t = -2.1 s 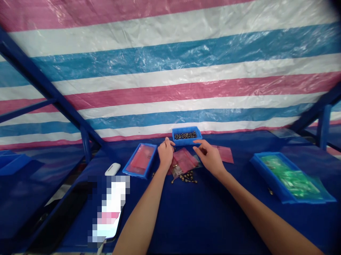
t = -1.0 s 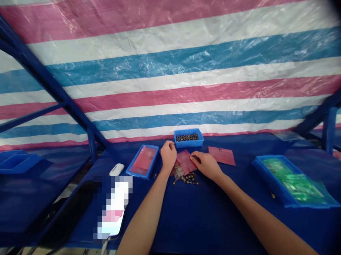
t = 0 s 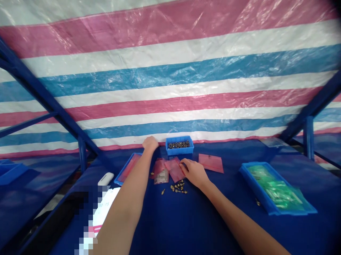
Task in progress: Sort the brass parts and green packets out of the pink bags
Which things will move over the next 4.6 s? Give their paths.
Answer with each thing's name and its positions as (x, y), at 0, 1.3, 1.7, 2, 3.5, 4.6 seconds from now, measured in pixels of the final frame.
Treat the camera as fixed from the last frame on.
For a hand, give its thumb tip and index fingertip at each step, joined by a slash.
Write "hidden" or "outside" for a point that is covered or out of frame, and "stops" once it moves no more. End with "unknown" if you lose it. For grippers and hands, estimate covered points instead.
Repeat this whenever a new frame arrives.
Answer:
pink plastic bag: (175, 169) (174, 169) (178, 166) (180, 165) (179, 164) (133, 168)
left hand: (159, 146)/(154, 142) (156, 178)/(163, 171) (170, 188)/(172, 179) (184, 192)/(179, 170) (174, 158)/(175, 163) (126, 170)/(129, 169)
right hand: (182, 164)/(181, 165) (178, 172)/(178, 167) (182, 166)/(184, 160) (184, 165)/(187, 166) (183, 162)/(189, 165) (186, 156)/(186, 161)

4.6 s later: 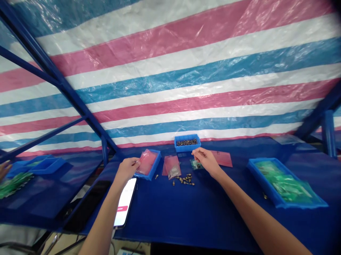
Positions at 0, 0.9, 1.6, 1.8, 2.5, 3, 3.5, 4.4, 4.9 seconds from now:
pink plastic bag: (222, 159) (215, 158) (214, 154) (203, 150) (184, 170) (181, 168) (148, 159) (150, 162) (149, 162)
left hand: (141, 163)/(142, 162) (146, 166)/(152, 155) (156, 161)/(158, 146) (182, 164)/(181, 156) (175, 170)/(182, 171) (176, 167)/(177, 171) (148, 154)/(145, 154) (151, 160)/(154, 155) (147, 165)/(155, 154)
right hand: (193, 151)/(193, 156) (219, 146)/(218, 148) (214, 152)/(216, 152) (205, 148)/(205, 147) (189, 169)/(192, 170) (186, 164)/(189, 166) (201, 144)/(199, 152) (196, 149)/(197, 156) (196, 149)/(198, 157)

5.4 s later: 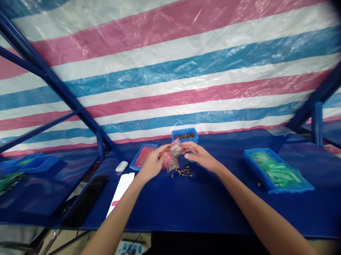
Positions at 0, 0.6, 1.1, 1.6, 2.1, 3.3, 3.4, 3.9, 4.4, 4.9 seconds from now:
pink plastic bag: hidden hidden (142, 154) (122, 152) (134, 155) (149, 152) (148, 153) (146, 155) (137, 153) (165, 190)
pink plastic bag: (174, 150) (181, 149) stops
left hand: (165, 154)/(171, 144) (146, 159)/(156, 148) (138, 150)/(139, 150) (118, 146)/(120, 145) (135, 146)/(139, 144) (152, 157)/(151, 149) (149, 157)/(150, 151) (149, 161)/(147, 161) (138, 168)/(138, 167) (157, 168)/(155, 159)
right hand: (185, 155)/(182, 148) (190, 147)/(192, 148) stops

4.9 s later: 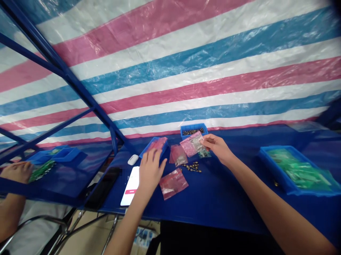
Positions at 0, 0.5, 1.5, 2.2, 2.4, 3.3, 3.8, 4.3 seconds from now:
pink plastic bag: (192, 144) (192, 144) (196, 151) (207, 163) (209, 157) (201, 157) stops
pink plastic bag: (157, 146) (155, 141) (167, 147) (181, 149) (170, 149) (157, 147) stops
left hand: (166, 161)/(164, 153) (148, 137)/(147, 143) (165, 145)/(163, 141) (172, 151)/(174, 151) (165, 148)/(165, 143) (152, 148)/(155, 147) (151, 148)/(157, 145) (157, 149)/(165, 144)
right hand: (201, 141)/(202, 141) (201, 140)/(202, 141) (202, 140)/(200, 135) (192, 149)/(189, 150) (197, 143)/(193, 144) stops

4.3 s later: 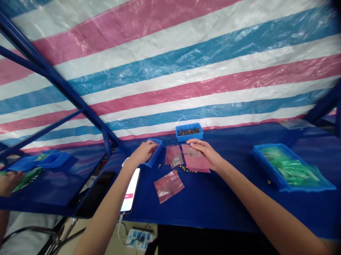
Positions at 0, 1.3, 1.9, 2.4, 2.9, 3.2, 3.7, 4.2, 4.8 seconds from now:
pink plastic bag: (196, 159) (187, 159) (150, 150) (151, 148) (151, 148) (151, 149) (150, 149) (147, 152) (147, 152)
left hand: (151, 151)/(159, 146) (186, 162)/(184, 160) (145, 150)/(146, 145) (152, 154)/(152, 155) (150, 153)/(153, 148) (150, 154)/(153, 145) (151, 153)/(155, 144) (167, 189)/(162, 184) (166, 176)/(163, 173)
right hand: (190, 145)/(188, 143) (187, 149)/(188, 151) (191, 142)/(186, 147) (191, 142)/(186, 148) (190, 144)/(185, 149) (186, 148)/(183, 152) (181, 154)/(180, 158) (182, 152)/(180, 156) (177, 182)/(182, 184)

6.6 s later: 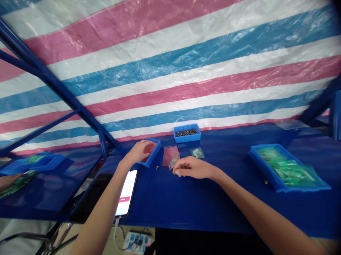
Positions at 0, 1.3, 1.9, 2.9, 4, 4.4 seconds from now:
pink plastic bag: (171, 156) (173, 158) (173, 156) (184, 146) (142, 142) (148, 150)
small green packet: hidden hidden (174, 160) (186, 151) (172, 155) (172, 155)
right hand: (176, 172)/(173, 174) (187, 148)/(187, 152) (185, 148)/(186, 155) (189, 143)/(190, 136) (187, 145)/(188, 148) (187, 145)/(187, 148)

